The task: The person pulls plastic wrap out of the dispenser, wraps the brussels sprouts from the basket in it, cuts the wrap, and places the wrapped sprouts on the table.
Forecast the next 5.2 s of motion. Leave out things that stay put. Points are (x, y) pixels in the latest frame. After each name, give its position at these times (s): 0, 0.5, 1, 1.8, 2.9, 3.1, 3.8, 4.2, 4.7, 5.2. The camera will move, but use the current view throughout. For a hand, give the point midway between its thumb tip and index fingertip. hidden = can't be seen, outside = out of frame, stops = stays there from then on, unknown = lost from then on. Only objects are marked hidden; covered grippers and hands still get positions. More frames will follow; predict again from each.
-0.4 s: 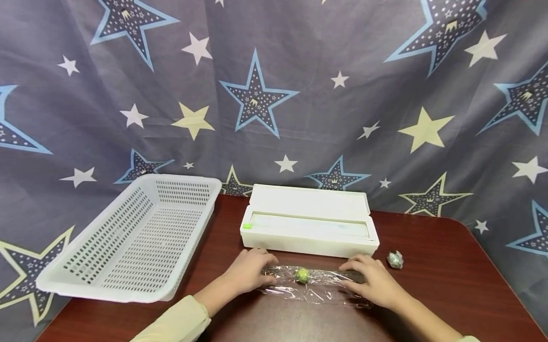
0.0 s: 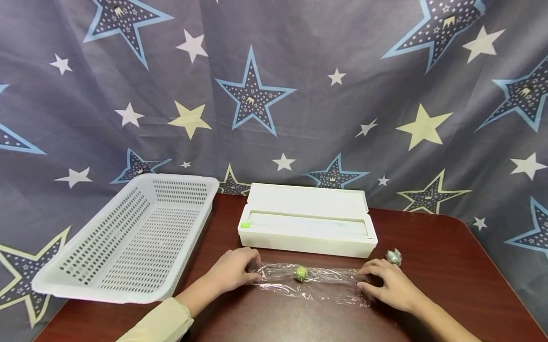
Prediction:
clear plastic wrap sheet: (312, 284) (309, 284) (307, 279) (310, 285) (314, 271) (314, 271) (313, 270) (314, 270) (310, 270) (306, 273)
left hand: (254, 270) (250, 275) (246, 274) (245, 284) (269, 271) (271, 270) (275, 267) (298, 265) (296, 268) (290, 269)
right hand: (350, 279) (350, 281) (349, 278) (360, 280) (353, 261) (354, 257) (347, 260) (327, 278) (316, 286) (311, 291)

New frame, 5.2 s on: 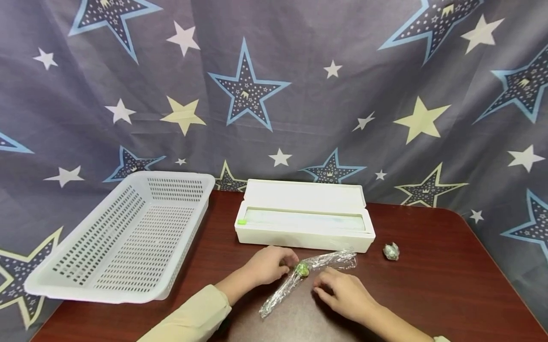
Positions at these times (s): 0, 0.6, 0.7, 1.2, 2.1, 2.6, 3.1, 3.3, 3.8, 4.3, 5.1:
green brussels sprout: (302, 271) (301, 270) (301, 270) (302, 270) (299, 273) (298, 275) (296, 279) (296, 279) (295, 281) stops
clear plastic wrap sheet: (304, 269) (302, 269) (302, 269) (302, 269) (299, 272) (298, 274) (296, 279) (296, 278) (297, 281) (295, 284) (295, 290)
left hand: (287, 265) (289, 266) (291, 263) (294, 264) (290, 272) (290, 274) (287, 278) (288, 278) (287, 273) (289, 275) (285, 279)
right hand: (308, 288) (303, 272) (305, 273) (300, 275) (295, 273) (295, 278) (298, 277) (296, 280) stops

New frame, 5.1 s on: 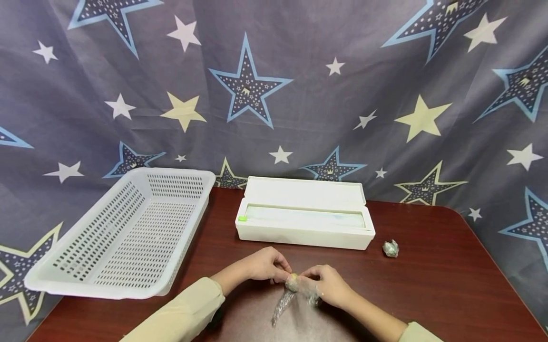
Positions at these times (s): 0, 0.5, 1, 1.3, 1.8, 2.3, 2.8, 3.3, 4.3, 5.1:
green brussels sprout: (293, 281) (295, 278) (297, 274) (298, 275) (297, 278) (298, 281) (297, 283) (297, 287) (297, 293) (302, 297)
clear plastic wrap sheet: (295, 287) (298, 287) (304, 292) (306, 297) (308, 303) (308, 305) (308, 308) (307, 311) (313, 311) (316, 314)
left hand: (285, 276) (287, 274) (290, 272) (290, 274) (290, 277) (289, 279) (289, 282) (288, 284) (287, 289) (292, 300)
right hand: (292, 278) (292, 275) (294, 272) (294, 272) (291, 273) (291, 277) (290, 282) (291, 277) (289, 290) (294, 297)

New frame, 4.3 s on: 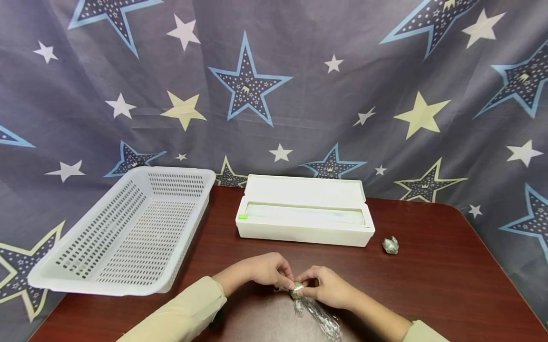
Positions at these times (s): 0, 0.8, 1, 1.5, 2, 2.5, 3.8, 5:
green brussels sprout: (297, 290) (302, 294) (303, 296) (305, 288) (305, 281) (305, 275) (314, 280) (315, 281)
clear plastic wrap sheet: (313, 308) (316, 310) (316, 311) (316, 302) (314, 293) (310, 289) (313, 288) (318, 289)
left hand: (287, 286) (292, 297) (293, 298) (296, 291) (296, 288) (297, 279) (303, 276) (306, 287)
right hand: (289, 287) (294, 293) (296, 296) (297, 289) (299, 280) (300, 271) (306, 278) (309, 280)

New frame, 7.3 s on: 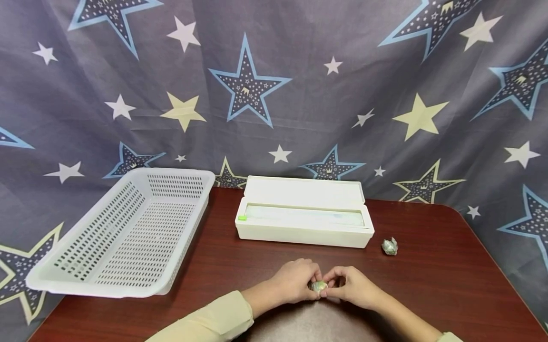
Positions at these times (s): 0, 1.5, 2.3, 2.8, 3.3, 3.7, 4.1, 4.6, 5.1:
green brussels sprout: (319, 288) (324, 292) (326, 284) (322, 284) (319, 280) (318, 279) (317, 279) (315, 273) (315, 268)
clear plastic wrap sheet: (319, 288) (324, 292) (326, 284) (322, 284) (319, 280) (318, 279) (317, 279) (315, 273) (315, 268)
left hand: (313, 289) (314, 287) (316, 285) (315, 286) (310, 284) (313, 285) (312, 285) (309, 273) (312, 270)
right hand: (316, 287) (319, 290) (316, 283) (314, 281) (313, 282) (312, 282) (313, 279) (312, 270) (311, 267)

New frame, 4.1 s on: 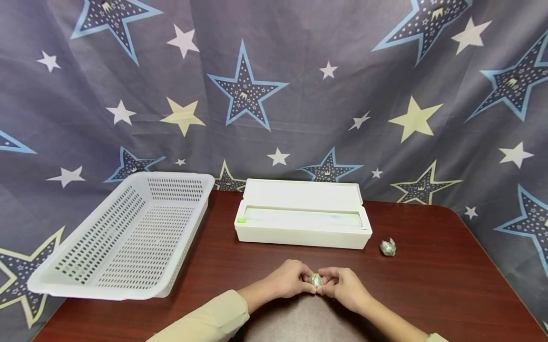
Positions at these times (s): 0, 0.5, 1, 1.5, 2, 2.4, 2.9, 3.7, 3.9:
green brussels sprout: (316, 280) (314, 274) (314, 269) (309, 272) (312, 269) (313, 267) (309, 268) (320, 263) (341, 252)
clear plastic wrap sheet: (316, 280) (314, 274) (314, 269) (309, 272) (312, 269) (313, 267) (309, 268) (320, 263) (341, 252)
left hand: (311, 286) (308, 274) (311, 271) (306, 276) (307, 270) (306, 270) (301, 271) (312, 264) (308, 258)
right hand: (312, 280) (311, 272) (309, 268) (306, 270) (308, 266) (311, 262) (307, 265) (314, 261) (337, 250)

